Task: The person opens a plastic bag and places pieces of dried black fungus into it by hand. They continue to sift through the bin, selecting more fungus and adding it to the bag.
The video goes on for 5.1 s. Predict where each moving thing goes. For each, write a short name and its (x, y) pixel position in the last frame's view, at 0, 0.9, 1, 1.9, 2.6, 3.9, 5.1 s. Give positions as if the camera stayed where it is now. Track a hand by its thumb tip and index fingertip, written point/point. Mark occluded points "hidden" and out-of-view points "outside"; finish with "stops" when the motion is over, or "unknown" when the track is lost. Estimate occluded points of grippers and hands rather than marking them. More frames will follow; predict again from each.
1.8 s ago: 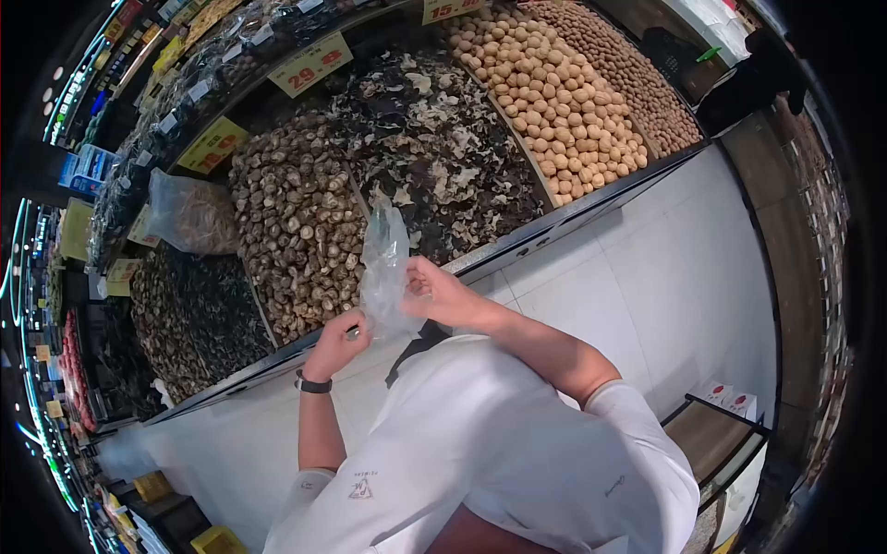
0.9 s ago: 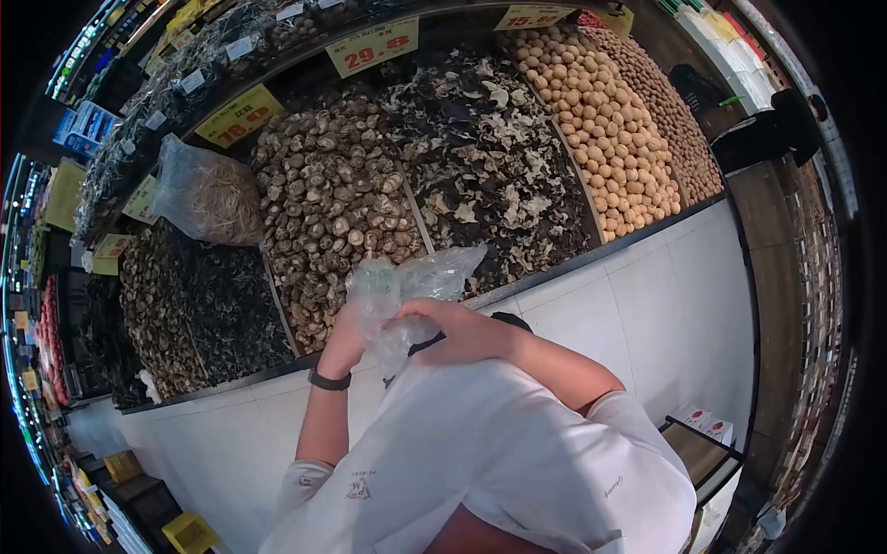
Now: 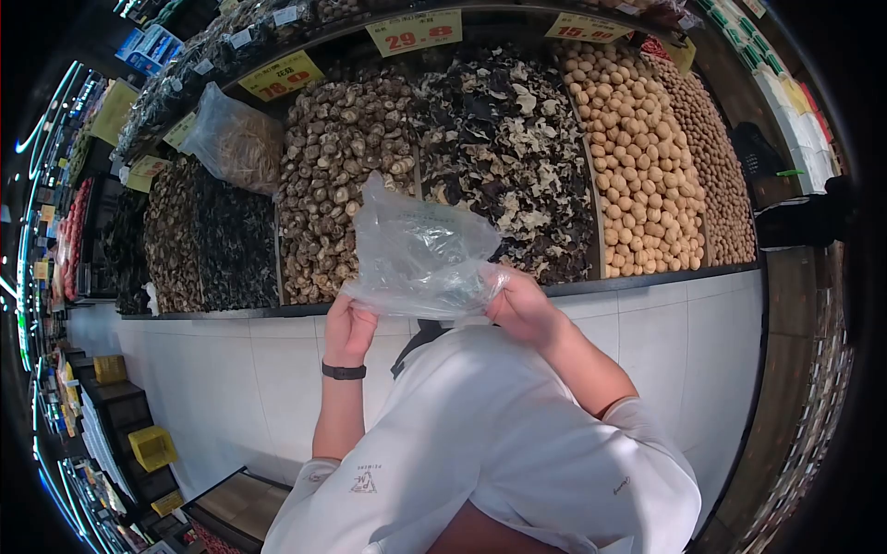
clear plastic bag: (420, 258) (430, 276) (427, 277) (449, 252) (434, 255) (460, 250) (454, 250)
handful of dried black fungus: hidden hidden hidden hidden hidden (520, 204) (468, 241)
left hand: (351, 286)/(359, 272) (364, 262)/(389, 258) (376, 263)/(385, 253) (382, 243)/(403, 244) (387, 239)/(399, 231) (406, 229)/(414, 227) (424, 225)/(434, 212)
right hand: (485, 266)/(459, 267) (478, 268)/(484, 251) (465, 281)/(477, 252) (499, 238)/(507, 217) (460, 288)/(469, 291) (518, 225)/(515, 182) (473, 237)/(465, 234)

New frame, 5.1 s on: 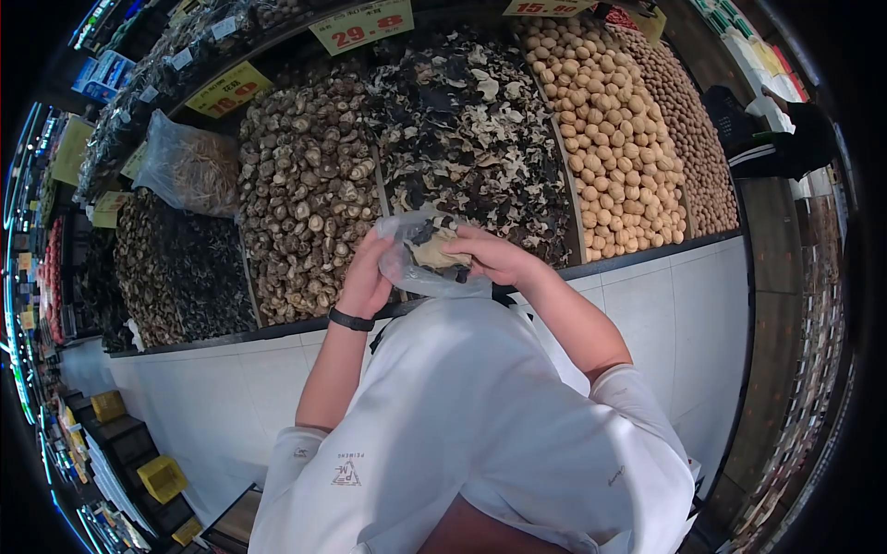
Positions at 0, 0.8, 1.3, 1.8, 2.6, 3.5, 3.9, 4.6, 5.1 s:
clear plastic bag: (424, 258) (417, 265) (402, 269) (406, 275) (404, 276) (406, 268) stops
handful of dried black fungus: (438, 247) (422, 268) (417, 269) (416, 270) hidden hidden hidden hidden hidden
handful of dried black fungus: hidden hidden hidden hidden (415, 207) (413, 197) (414, 150) (401, 258) hidden
left hand: (389, 236)/(398, 220) (376, 248)/(383, 231) (359, 261)/(363, 243) (348, 273)/(353, 262) (351, 282)/(356, 272) (353, 272)/(358, 263) (353, 263)/(359, 255) (356, 247)/(364, 236) (354, 273)/(362, 260)
right hand: (442, 243)/(434, 237) (448, 279)/(446, 244) (450, 272)/(459, 280) (451, 256)/(457, 256) (428, 217)/(412, 210) (436, 219)/(423, 205) (429, 185)/(423, 159) (417, 279)/(398, 261) (407, 200)/(404, 191)

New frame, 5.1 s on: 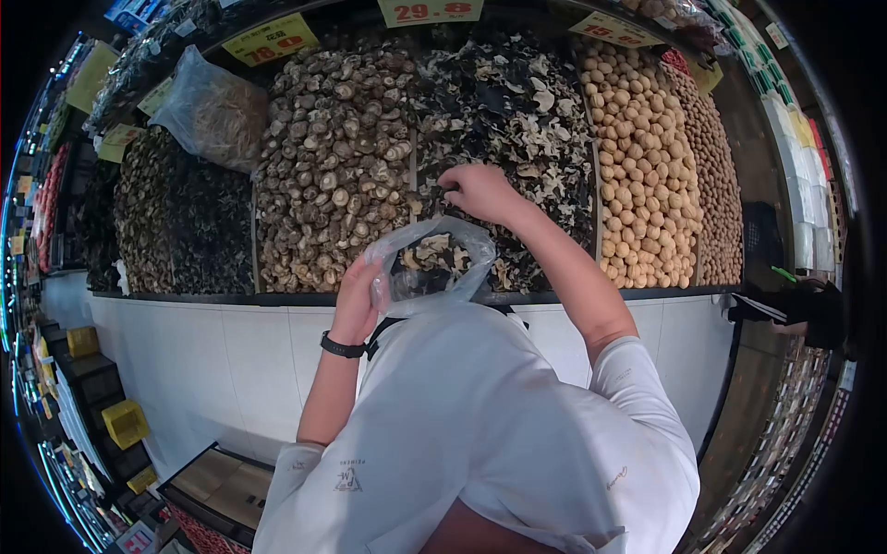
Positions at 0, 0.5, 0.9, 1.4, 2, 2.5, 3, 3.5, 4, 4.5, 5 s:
clear plastic bag: (430, 265) (425, 265) (420, 259) (430, 259) (443, 235) (447, 228) stops
handful of dried black fungus: (441, 197) (427, 188) (435, 248) hidden hidden hidden hidden hidden hidden hidden hidden
handful of dried black fungus: hidden hidden hidden hidden hidden hidden hidden hidden (566, 200) (605, 182) (493, 204)
left hand: (378, 260)/(387, 247) (377, 259)/(388, 248) (379, 248)/(390, 236) (379, 247)/(391, 239) (393, 184)/(403, 179) (401, 206)/(402, 193) (422, 224)/(407, 205) (430, 243)/(418, 226) stops
right hand: (445, 195)/(443, 184) (432, 200)/(437, 184) (452, 256)/(435, 218) (479, 255)/(488, 260) (496, 243)/(491, 252) (532, 230)/(552, 213) (514, 220)/(547, 170) (532, 213)/(553, 172) (538, 204)/(560, 171) (594, 176)/(615, 159) (486, 220)/(485, 173)

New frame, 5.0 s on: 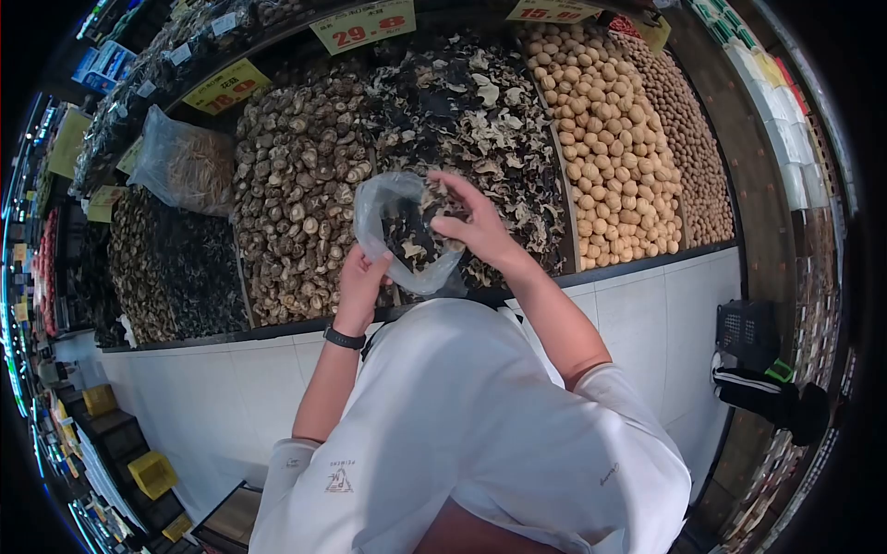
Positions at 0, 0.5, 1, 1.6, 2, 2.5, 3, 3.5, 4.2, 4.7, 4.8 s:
handful of dried black fungus: hidden hidden (534, 226) (532, 228) (546, 219) (434, 223) (405, 245) hidden hidden hidden hidden
left hand: (389, 254)/(385, 245) (375, 257)/(375, 255) (381, 255)/(381, 252) (382, 256)/(383, 250) (379, 256)/(380, 252) (379, 254)/(379, 251) (367, 257)/(368, 257) (350, 252)/(354, 250) (381, 258)/(382, 257) (367, 259)/(371, 258) (367, 258)/(370, 257)
right hand: (434, 222)/(430, 177) (498, 223)/(516, 186) (525, 241)/(547, 205) (526, 243)/(539, 212) (537, 229)/(555, 206) (434, 247)/(433, 194) (445, 238)/(457, 239) (454, 228)/(460, 240) (411, 271)/(404, 234) (404, 258)/(429, 236) (403, 258)/(429, 244)

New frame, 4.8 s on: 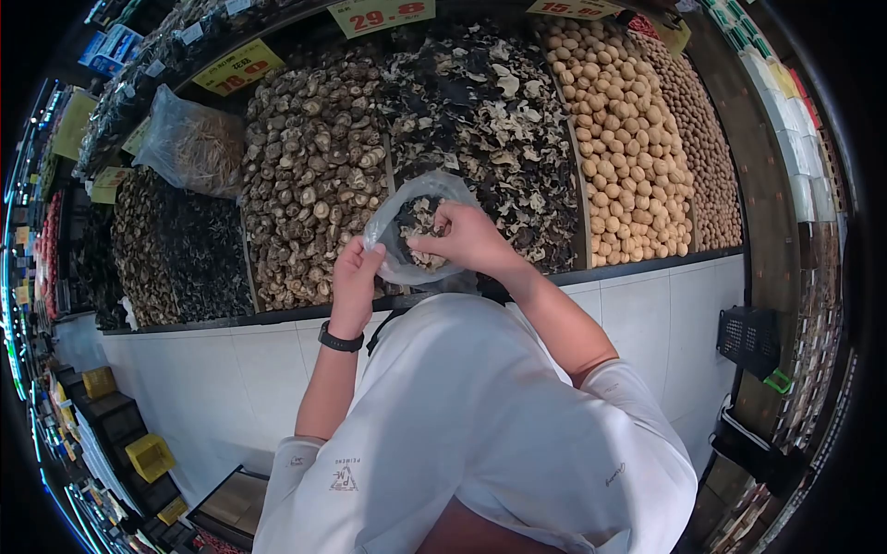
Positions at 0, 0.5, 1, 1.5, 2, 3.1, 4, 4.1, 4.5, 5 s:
clear plastic bag: (419, 229) (421, 226) (426, 228) (426, 234) (431, 235) (437, 238) (430, 235) (424, 236) stops
handful of dried black fungus: hidden hidden hidden hidden (500, 198) (519, 198) (459, 201) (429, 229) hidden hidden
right hand: (418, 247)/(445, 233) (420, 276)/(411, 242) (422, 274)/(420, 254) (503, 224)/(524, 170) (491, 221)/(496, 172) (511, 216)/(521, 182) (444, 223)/(442, 176) (432, 259)/(418, 204) (491, 220)/(497, 193) (479, 252)/(475, 207)

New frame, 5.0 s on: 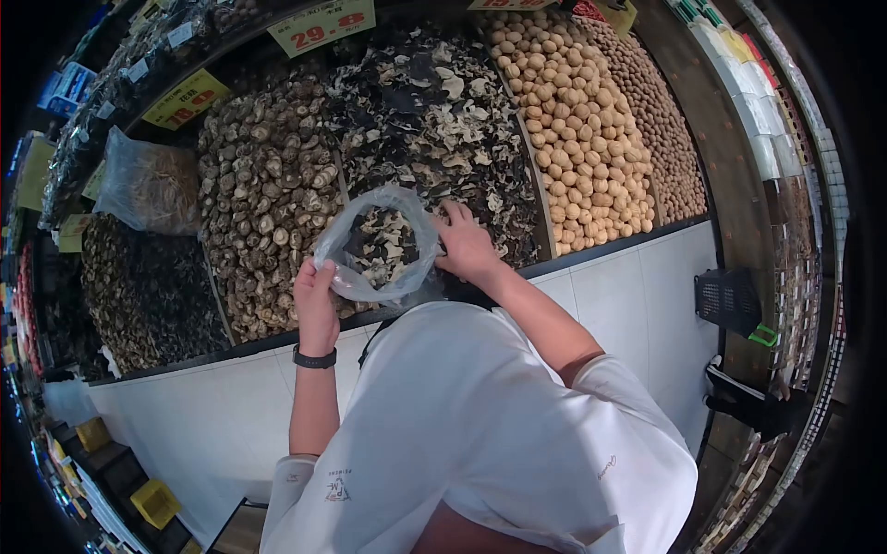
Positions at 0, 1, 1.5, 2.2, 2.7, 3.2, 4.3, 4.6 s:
handful of dried black fungus: hidden (457, 226) (431, 200) hidden hidden hidden hidden hidden
handful of dried black fungus: hidden hidden hidden (407, 138) (412, 141) (440, 145) hidden hidden
left hand: (329, 260)/(333, 260) (345, 255)/(349, 255) (346, 254)/(350, 254) (342, 258)/(346, 264) stops
right hand: (441, 258)/(431, 214) (462, 233)/(454, 222) (423, 206)/(415, 187) (418, 185)/(390, 137) (424, 165)/(414, 148) (433, 155)/(432, 136) (460, 156)/(460, 116) (480, 140)/(483, 121)

